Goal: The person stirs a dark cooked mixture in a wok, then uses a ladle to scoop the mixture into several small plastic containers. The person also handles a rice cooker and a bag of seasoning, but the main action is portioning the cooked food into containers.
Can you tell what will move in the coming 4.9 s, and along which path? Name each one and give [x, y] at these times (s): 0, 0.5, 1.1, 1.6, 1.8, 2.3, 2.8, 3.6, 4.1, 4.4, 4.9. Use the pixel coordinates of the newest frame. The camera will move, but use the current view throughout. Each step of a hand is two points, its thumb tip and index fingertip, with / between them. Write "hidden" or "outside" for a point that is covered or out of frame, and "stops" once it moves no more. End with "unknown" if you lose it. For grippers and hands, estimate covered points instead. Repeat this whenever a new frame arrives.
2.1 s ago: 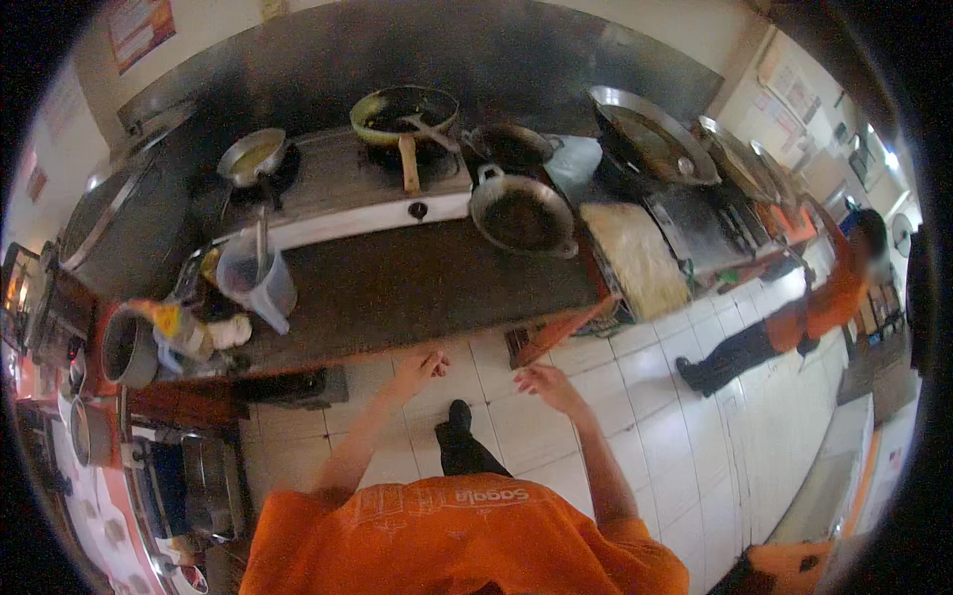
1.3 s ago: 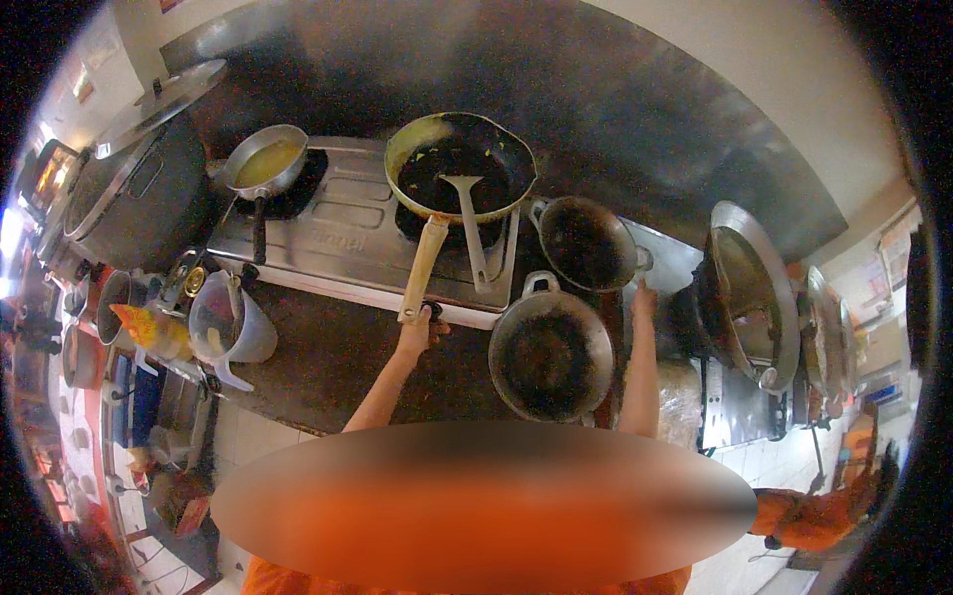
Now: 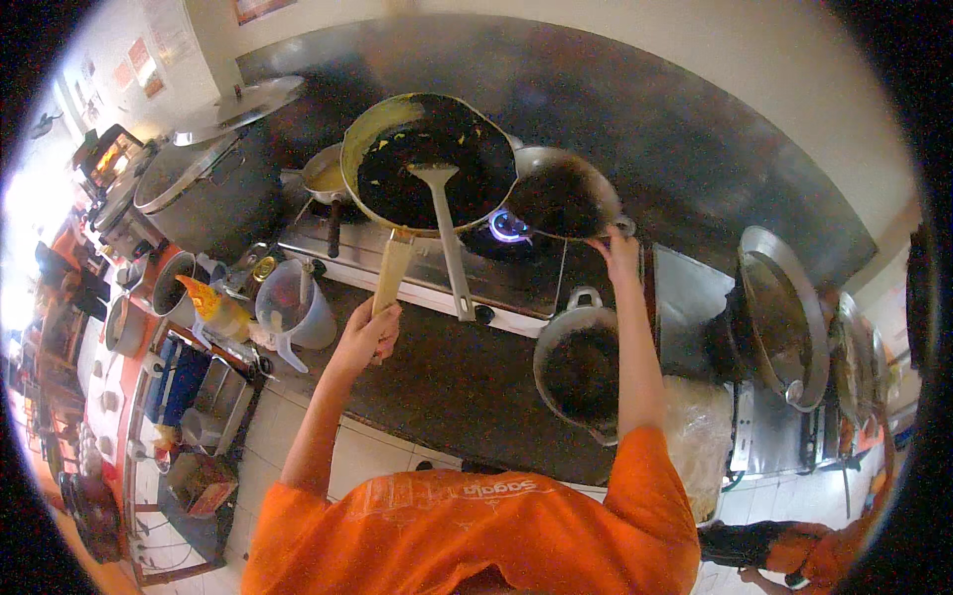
frying pan with wooden handle: [429, 164] [437, 176] [676, 249] [642, 310] [602, 303] [597, 324] [576, 308] stops
metal spatula: [447, 231] [450, 247] [656, 321] [630, 360] [610, 381] [615, 362] stops
small two-handled wok: [561, 193] [518, 203] stops
two-handled wok with grey rim: [584, 367] [584, 367] [597, 416] [696, 468] [680, 349] [640, 288] [635, 292] [604, 278] stops
clear plastic measuring jug: [295, 308] [295, 308] [295, 308] [295, 308] [295, 308] [295, 308] [295, 308] [301, 301] [475, 399] [589, 442] [541, 427]
metal whisk: [304, 289] [304, 289] [304, 289] [304, 289] [304, 289] [304, 289] [304, 289] [311, 295] [495, 383] [606, 471] [574, 447]
left hand: [399, 304]/[391, 317] [387, 323]/[385, 331] [567, 354]/[561, 358] [572, 383]/[559, 386] [562, 391]/[561, 395] [574, 392]/[571, 380] [382, 416]/[388, 420] [286, 372]/[296, 366] [347, 395]/[364, 376] [341, 358]/[355, 359] [267, 312]/[272, 309]
right hand: [609, 225]/[610, 222] [610, 254]/[626, 277] [628, 469]/[628, 466] [728, 555]/[728, 546] [719, 426]/[719, 421] [685, 315]/[671, 318] [667, 308]/[655, 324] [318, 340]/[315, 349] [486, 445]/[496, 440] [611, 478]/[601, 479] [530, 256]/[550, 261]

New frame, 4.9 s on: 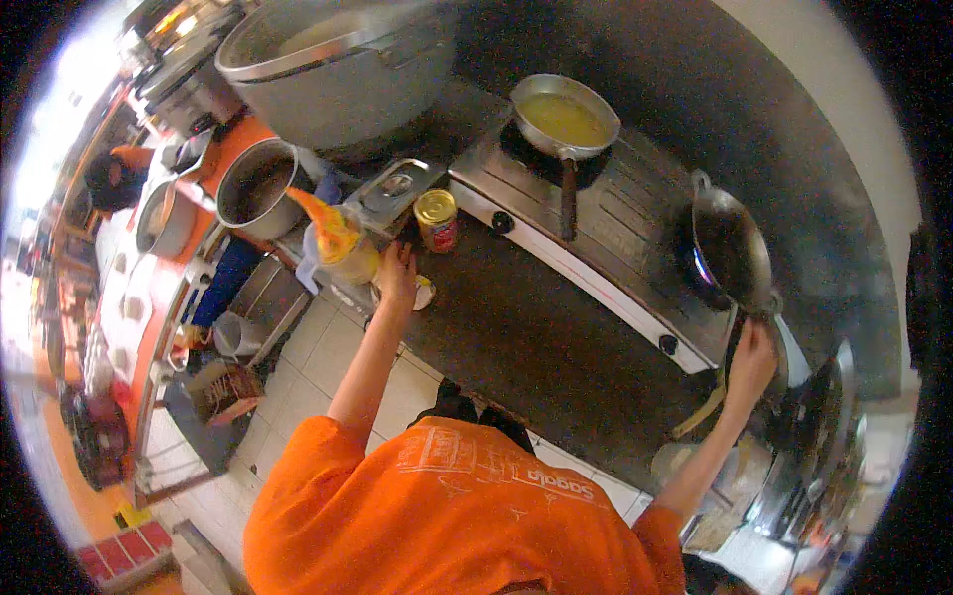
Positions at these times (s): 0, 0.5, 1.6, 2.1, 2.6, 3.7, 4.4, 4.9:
rectangular steel food container: [393, 198] [396, 191] [430, 168] [525, 365] [525, 367] [553, 375] [530, 367] [516, 366]
rectangular steel lid: [393, 189] [396, 183] [440, 151] [560, 364] [613, 352] stops
clear plastic bag of shredded food: hidden hidden hidden hidden [512, 369] [529, 374] [528, 381] [512, 374]
left hand: [391, 244]/[392, 238] [388, 218]/[384, 213] [394, 221]/[380, 202] [475, 371]/[482, 363] [470, 379]/[475, 372] [509, 373]/[508, 353] [490, 414]/[506, 405] [505, 395]/[501, 343]
right hand: [746, 327]/[750, 331] [720, 270]/[741, 260] [626, 400]/[631, 392] [585, 376]/[585, 360] [612, 352]/[610, 334] [625, 409]/[634, 409] [625, 434]/[624, 426] [537, 375]/[537, 365]

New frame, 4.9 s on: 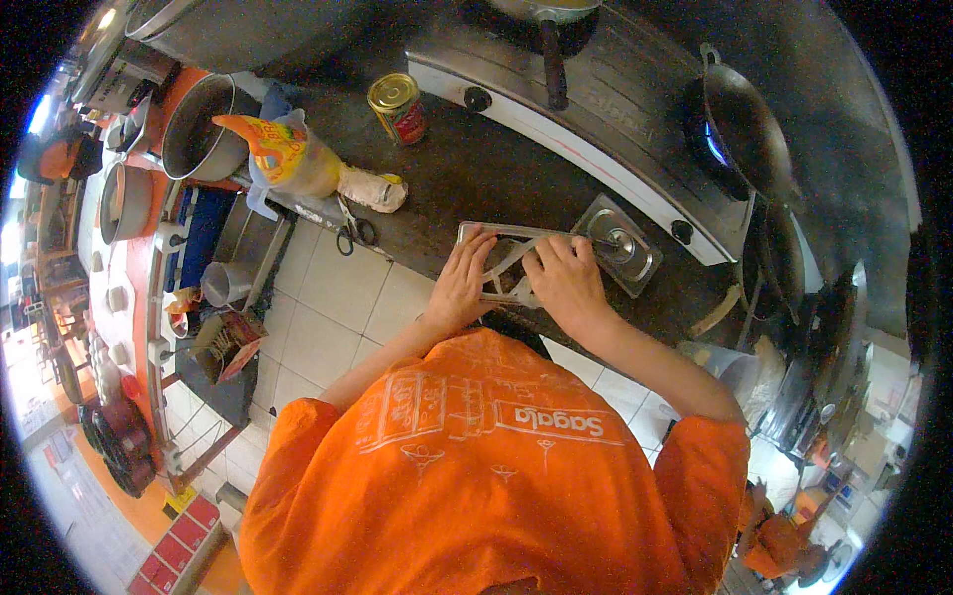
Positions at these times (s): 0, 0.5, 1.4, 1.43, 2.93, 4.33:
rectangular steel food container: [511, 263] [514, 263] [513, 263] [514, 262] [696, 94] [724, 68]
clear plastic bag of shredded food: [509, 271] [514, 273] [513, 274] [513, 273] [709, 91] [737, 67]
metal spoon: hidden hidden [521, 276] [522, 275] [786, 126] hidden
left hand: [503, 296]/[492, 237] [501, 295]/[496, 239] [502, 286]/[496, 229] [502, 288]/[494, 229] [663, 130]/[695, 37] [692, 80]/[739, 13]
right hand: [537, 271]/[536, 259] [542, 280]/[537, 268] [525, 280]/[526, 272] [528, 280]/[529, 272] [790, 151]/[786, 145] [836, 145]/[830, 132]

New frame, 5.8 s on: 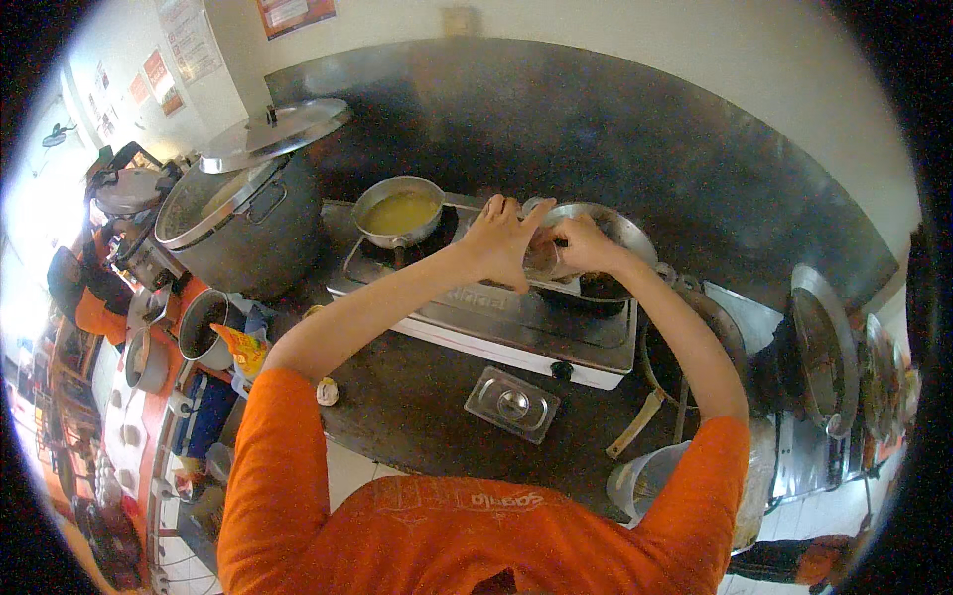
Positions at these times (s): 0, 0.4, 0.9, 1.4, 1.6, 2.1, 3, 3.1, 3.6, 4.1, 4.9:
rectangular steel food container: [521, 253] [517, 249] [516, 246] [504, 253] [496, 253] [471, 306] [444, 423] stops
clear plastic bag of shredded food: [545, 253] [542, 240] [541, 232] [523, 240] [515, 243] [485, 295] [454, 429] stops
metal spoon: hidden [561, 236] [620, 209] [610, 254] [599, 258] [605, 241] [528, 344] [519, 356] [470, 412] [466, 416] [465, 421]
left hand: [519, 283]/[549, 198] [506, 281]/[530, 188] [502, 279]/[511, 186] [482, 287]/[489, 191] [476, 291]/[483, 194] [448, 346]/[448, 250] [441, 450]/[444, 391] [443, 447]/[442, 389] [437, 454]/[418, 387] [437, 462]/[430, 400] [434, 463]/[441, 411]
right hand: [551, 251]/[540, 244] [565, 237]/[558, 236] [638, 219]/[632, 218] [625, 253]/[624, 255] [621, 257]/[623, 258] [616, 229]/[621, 231] [466, 433]/[469, 425] [461, 433]/[462, 428] [486, 424]/[489, 420] stops

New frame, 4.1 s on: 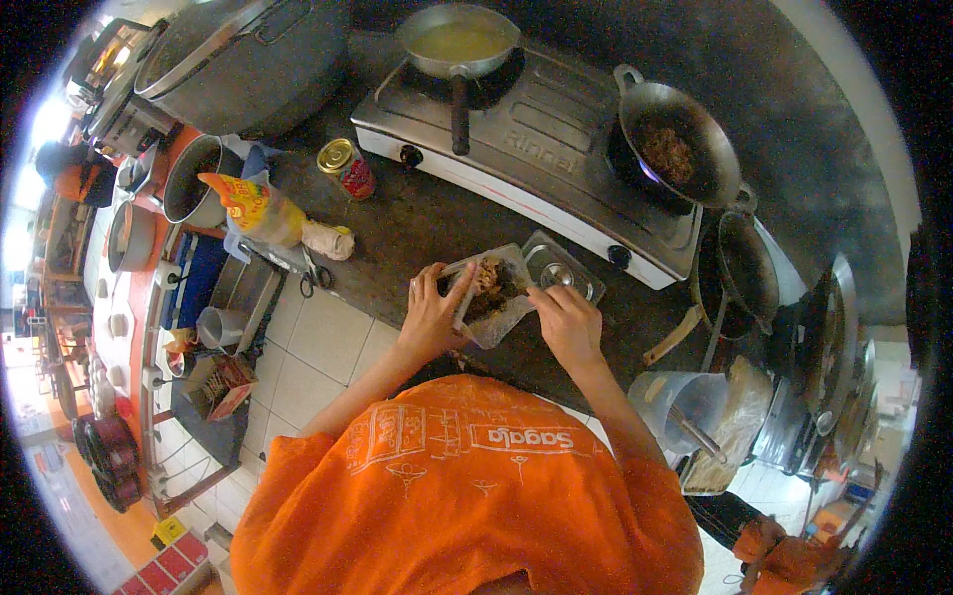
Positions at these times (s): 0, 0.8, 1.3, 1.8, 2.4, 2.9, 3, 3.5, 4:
rectangular steel food container: [482, 295] [486, 294] [485, 293] [484, 293] [485, 296] [487, 294] [488, 292] [497, 258] [513, 243]
clear plastic bag of shredded food: [493, 295] [495, 299] [494, 294] [495, 291] [493, 297] [496, 292] [497, 290] [508, 250] [524, 240]
metal spoon: [515, 289] [512, 294] [527, 304] [528, 298] [520, 301] [536, 300] [535, 298] [572, 263] [703, 163]
left hand: [466, 336]/[474, 264] [462, 336]/[484, 278] [463, 331]/[465, 262] [465, 332]/[467, 262] [464, 334]/[481, 276] [466, 332]/[462, 262] [466, 332]/[460, 260] [497, 293]/[470, 229] [508, 284]/[483, 220]
right hand: [534, 303]/[533, 294] [530, 299]/[532, 291] [551, 319]/[550, 308] [550, 313]/[551, 304] [539, 311]/[539, 303] [558, 311]/[559, 302] [557, 313]/[557, 306] [593, 288]/[591, 279] [719, 185]/[720, 178]

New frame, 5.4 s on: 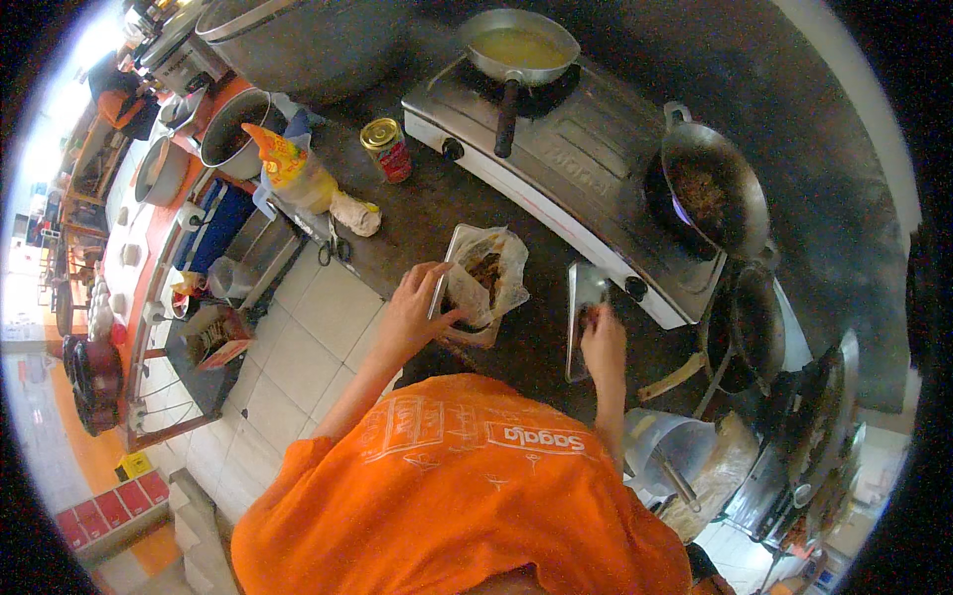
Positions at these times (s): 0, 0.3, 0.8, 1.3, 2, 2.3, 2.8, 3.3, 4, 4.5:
rectangular steel food container: [478, 287] [465, 288] [479, 282] [486, 280] [368, 99] [378, 112] [386, 120] [379, 119] [357, 120] [357, 120]
rectangular steel lid: [585, 318] [500, 272] [479, 267] [482, 271] [355, 82] [366, 101] [378, 112] [375, 112] [360, 112] [360, 112]
plastic cup holding a yellow-orange pouch: [293, 171] [293, 171] [293, 171] [293, 171] [293, 171] [293, 171] [298, 166] [293, 166] [311, 164] [315, 163]
small white plastic packet: [356, 214] [356, 214] [356, 214] [356, 214] [356, 214] [356, 214] [356, 214] [356, 214] [356, 214] [390, 209]
left hand: [461, 309]/[446, 270] [454, 298]/[457, 280] [451, 276]/[443, 274] [467, 271]/[457, 268] [239, 144]/[239, 124] [297, 214]/[287, 169] [310, 210]/[298, 167] [307, 208]/[295, 167] [312, 202]/[311, 159] [319, 203]/[316, 161]
right hand: [586, 316]/[592, 310] [512, 261]/[526, 247] [468, 277]/[477, 267] [498, 277]/[512, 271] [398, 77]/[402, 76] [394, 95]/[398, 94] [401, 123]/[409, 121] [391, 118]/[405, 96] [377, 199]/[393, 164] [402, 229]/[424, 209]

